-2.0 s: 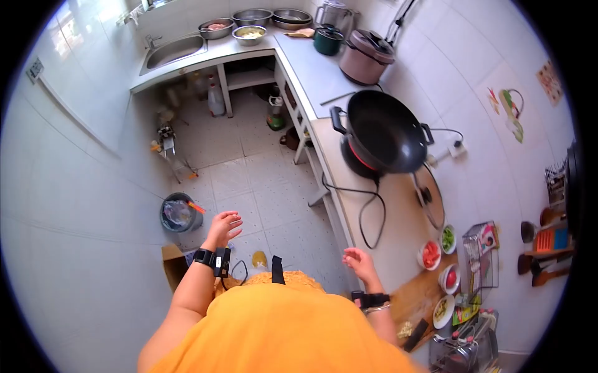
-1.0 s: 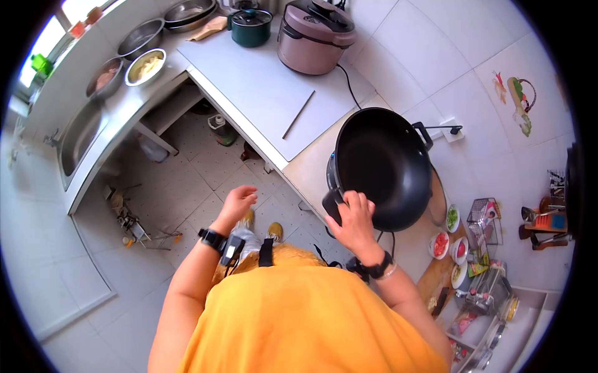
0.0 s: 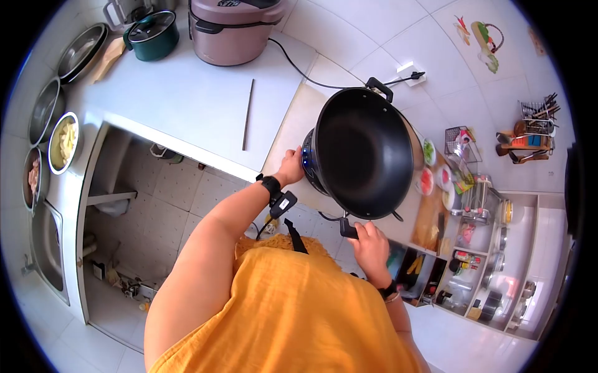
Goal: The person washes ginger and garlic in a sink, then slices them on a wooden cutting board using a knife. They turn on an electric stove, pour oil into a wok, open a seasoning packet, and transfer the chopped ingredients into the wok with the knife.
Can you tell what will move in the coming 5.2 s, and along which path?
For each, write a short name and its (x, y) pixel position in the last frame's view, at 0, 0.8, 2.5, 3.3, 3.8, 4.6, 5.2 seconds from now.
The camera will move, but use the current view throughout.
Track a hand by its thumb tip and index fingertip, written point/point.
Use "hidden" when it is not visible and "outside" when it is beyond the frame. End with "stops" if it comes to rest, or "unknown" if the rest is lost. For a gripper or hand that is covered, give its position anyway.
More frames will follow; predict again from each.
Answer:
black wok: (364, 153) (374, 157) (376, 170) stops
cooking oil bottle with yellow cap: (455, 295) (455, 295) (455, 299) (469, 292) (487, 290) (459, 282) (463, 232)
left hand: (303, 166)/(300, 144) (290, 181)/(300, 167) (362, 233)/(352, 227) (401, 258)/(398, 251) (466, 282)/(479, 270) (412, 277)/(412, 267) (348, 229)/(344, 233)
right hand: (352, 238)/(359, 224) (356, 239)/(361, 233) (442, 302)/(445, 305) (459, 287)/(457, 289) (466, 279)/(465, 275) (452, 257)/(453, 252) (452, 206)/(455, 200)

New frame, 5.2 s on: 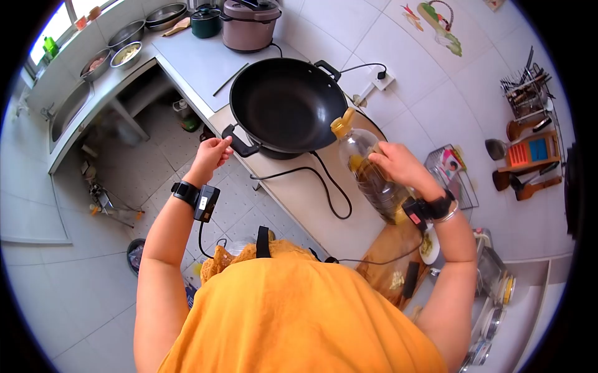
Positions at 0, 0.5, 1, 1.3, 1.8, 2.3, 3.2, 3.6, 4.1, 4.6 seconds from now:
cooking oil bottle with yellow cap: (372, 170) (329, 132) (287, 104) (280, 79) (346, 89) (338, 117) (311, 83) (335, 92) (367, 105) (425, 298)
left hand: (230, 135)/(230, 145) (234, 139)/(229, 144) (234, 141)/(231, 145) (234, 142)/(232, 146) (234, 142)/(231, 147) (234, 143)/(230, 148) (234, 141)/(228, 150) (234, 141)/(226, 150) (234, 144)/(227, 156) (229, 140)/(235, 161)
right hand: (370, 156)/(383, 159) (343, 141)/(357, 141) (318, 126)/(333, 126) (309, 86)/(324, 92) (355, 78)/(368, 88) (353, 131)/(368, 138) (329, 73)/(342, 83) (366, 91)/(371, 106) (403, 164)/(398, 168) (407, 313)/(406, 310)

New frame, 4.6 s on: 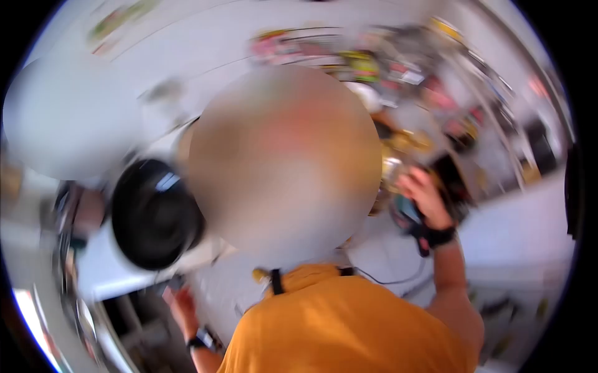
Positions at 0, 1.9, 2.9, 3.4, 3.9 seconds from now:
cooking oil bottle with yellow cap: (391, 168) (490, 178) (499, 164) stops
left hand: (167, 292)/(187, 289) (242, 268)/(250, 277) (237, 257)/(238, 259) (234, 266)/(237, 267) (237, 267)/(239, 268)
right hand: (404, 178)/(401, 177) (499, 174)/(497, 170) (285, 50)/(282, 45) (277, 44)/(278, 42) (277, 30)/(276, 31)

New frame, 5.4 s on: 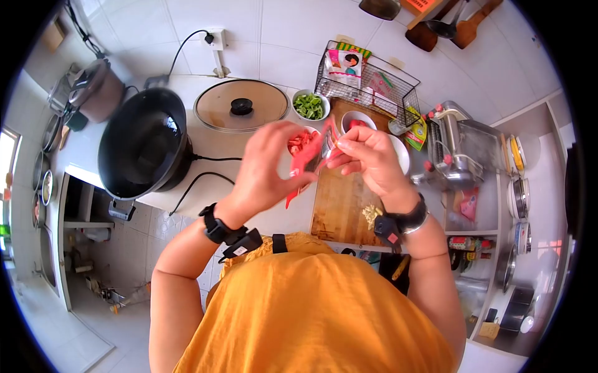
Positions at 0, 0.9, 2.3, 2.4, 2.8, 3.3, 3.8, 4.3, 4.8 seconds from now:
red seasoning packet: (313, 160) (286, 173) (272, 173) (274, 170) (287, 167) (284, 168) (291, 174) (310, 167) (292, 179)
left hand: (308, 169)/(302, 127) (298, 167)/(300, 163) (264, 139)/(270, 147) (263, 137)/(269, 144) (269, 140)/(271, 142) (260, 150)/(262, 151) (272, 177)/(266, 175) (294, 175)/(284, 181) (276, 191)/(270, 194)
right hand: (345, 137)/(339, 143) (311, 166)/(309, 158) (318, 154)/(315, 155) (318, 147)/(319, 147) (325, 134)/(326, 136) (316, 140)/(316, 143) (306, 133)/(307, 137) (319, 120)/(322, 121) (347, 111)/(348, 114)

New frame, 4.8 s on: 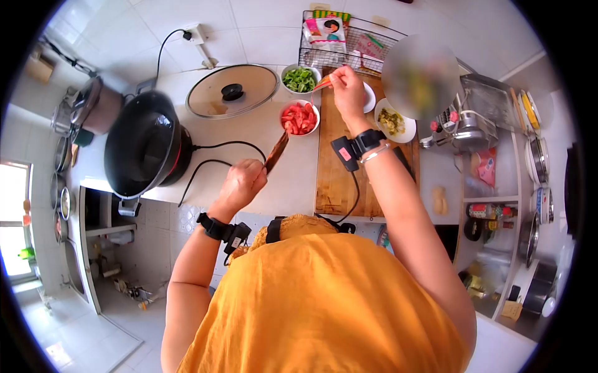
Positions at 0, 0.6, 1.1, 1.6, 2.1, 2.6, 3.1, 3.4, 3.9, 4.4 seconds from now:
red seasoning packet: (277, 152) (175, 221) (179, 344) (188, 337) (188, 332) (144, 316) (127, 275) (115, 255) (118, 227) (125, 203)
torn red packet strip: (323, 83) (220, 184) (185, 271) (176, 281) (175, 291) hidden hidden hidden hidden hidden
left hand: (261, 167)/(255, 170) (150, 252)/(157, 246) (178, 356)/(182, 352) (189, 345)/(197, 344) (184, 337)/(190, 335) (142, 327)/(146, 325) (122, 285)/(120, 284) (105, 269)/(102, 266) (111, 246)/(108, 241) (116, 221)/(116, 215)
right hand: (330, 76)/(332, 78) (222, 179)/(222, 174) (177, 268)/(174, 265) (169, 280)/(169, 279) (179, 294)/(180, 294) (131, 309)/(136, 311) (111, 267)/(110, 265) (110, 253)/(105, 251) (116, 237)/(108, 230) (122, 218)/(115, 211)

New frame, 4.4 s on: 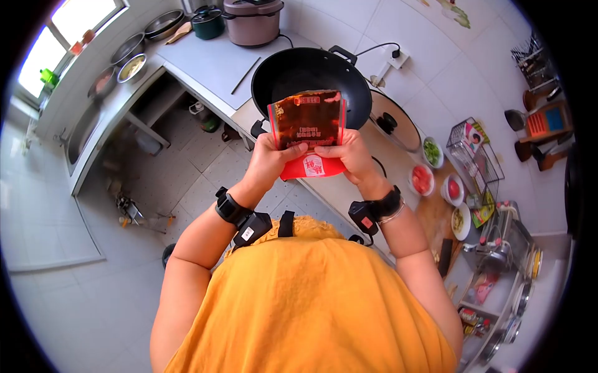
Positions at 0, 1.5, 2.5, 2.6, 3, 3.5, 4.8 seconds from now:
red seasoning packet: (308, 131) (350, 165) (410, 231) stops
left hand: (305, 140)/(309, 135) (338, 169)/(348, 168) (341, 169)/(347, 157) (338, 168)/(344, 157) (302, 149)/(305, 136) (237, 125)/(238, 116) (267, 124)/(273, 108)
right hand: (317, 145)/(312, 130) (359, 168)/(356, 156) (408, 233)/(411, 235) (408, 234)/(409, 237) (403, 235)/(402, 243) (399, 205)/(400, 202) (378, 222)/(380, 216)

